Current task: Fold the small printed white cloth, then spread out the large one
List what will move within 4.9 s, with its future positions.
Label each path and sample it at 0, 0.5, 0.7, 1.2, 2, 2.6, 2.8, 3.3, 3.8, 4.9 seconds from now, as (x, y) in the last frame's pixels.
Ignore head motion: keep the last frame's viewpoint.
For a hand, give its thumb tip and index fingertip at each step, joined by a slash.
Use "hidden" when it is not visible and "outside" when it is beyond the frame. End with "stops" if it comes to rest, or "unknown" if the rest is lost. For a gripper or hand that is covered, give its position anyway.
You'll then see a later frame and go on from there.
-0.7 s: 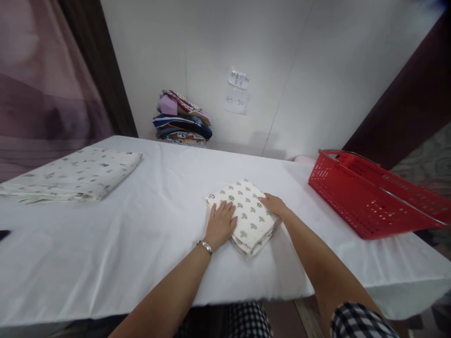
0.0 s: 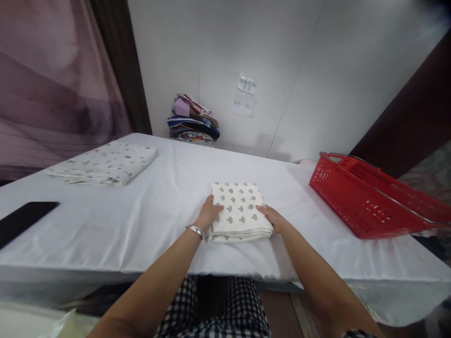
small white cloth with gray tree print: (239, 210) (214, 197) (215, 197) (214, 197) (214, 196) (213, 196) (213, 195) (215, 196) (215, 198) (214, 201)
left hand: (222, 206)/(214, 196) (192, 195)/(185, 187) (185, 201)/(182, 195) (204, 216)/(208, 210) (205, 212)/(206, 214) (204, 213)/(210, 214) (204, 215)/(211, 215) (211, 213)/(215, 208) (209, 214)/(211, 214) (197, 213)/(202, 209)
right hand: (256, 207)/(252, 206) (237, 200)/(243, 194) (245, 209)/(248, 201) (236, 220)/(233, 213) (232, 216)/(228, 216) (237, 216)/(230, 215) (233, 216)/(229, 216) (232, 214)/(227, 216) (233, 219)/(227, 220) (243, 213)/(242, 215)

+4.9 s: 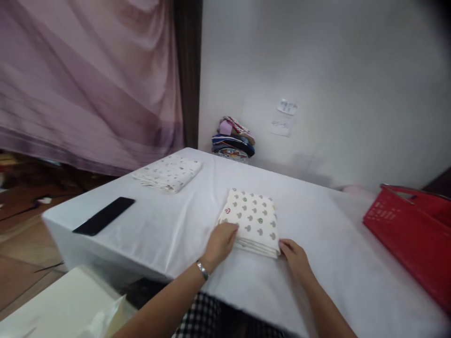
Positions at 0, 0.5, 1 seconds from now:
left hand: (234, 231)/(239, 228) (226, 209)/(216, 204) (242, 217)/(239, 222)
right hand: (280, 241)/(278, 243) (264, 215)/(265, 214) (279, 218)/(278, 223)

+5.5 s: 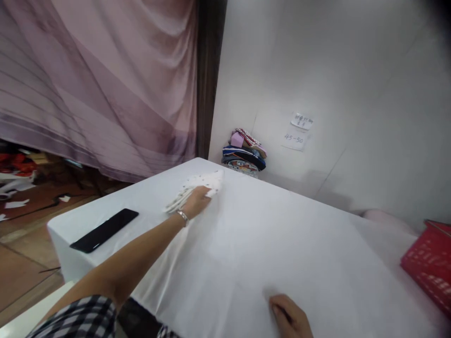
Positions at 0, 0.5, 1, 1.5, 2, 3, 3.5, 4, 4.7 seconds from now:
large white cloth with scattered print: (197, 190) (267, 255) (272, 255) (267, 256) (265, 256) (268, 265) (272, 263) (276, 264) (290, 282)
left hand: (208, 202)/(214, 198) (241, 292)/(258, 291) (231, 236)/(233, 228) (232, 237)/(234, 229) (233, 237)/(233, 227) (249, 246)/(248, 247) (294, 317)/(297, 321) (295, 316)/(298, 319) (246, 240)/(242, 237)

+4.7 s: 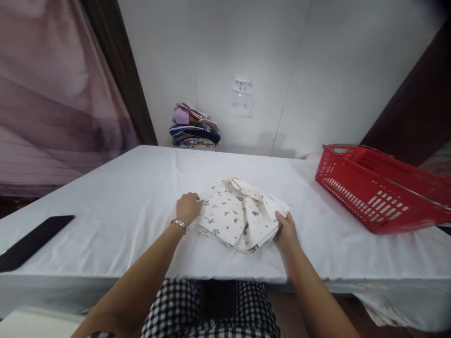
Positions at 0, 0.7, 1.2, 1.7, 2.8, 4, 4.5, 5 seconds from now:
large white cloth with scattered print: (240, 214) (238, 208) (259, 216) (259, 210) (230, 212) (217, 203) (221, 203) (222, 204)
left hand: (202, 200)/(199, 200) (282, 221)/(287, 216) (211, 211)/(209, 206) (217, 207)/(221, 195) (178, 202)/(175, 193) unknown
right hand: (276, 213)/(279, 205) (274, 214)/(275, 206) (300, 210)/(293, 204) (287, 210)/(288, 203) (282, 211)/(282, 204) (258, 165)/(258, 159) (266, 230)/(264, 222) (287, 213)/(287, 221)

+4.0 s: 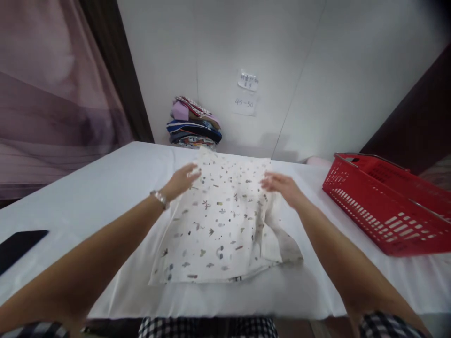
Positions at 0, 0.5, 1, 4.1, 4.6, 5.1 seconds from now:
large white cloth with scattered print: (222, 220) (225, 217) (227, 221) (216, 236) (222, 226) (247, 209)
right hand: (270, 178)/(269, 170) (275, 251)/(272, 240) (302, 235)/(301, 244) (265, 227)/(263, 223) (272, 219)/(267, 218) (265, 211)/(265, 203)

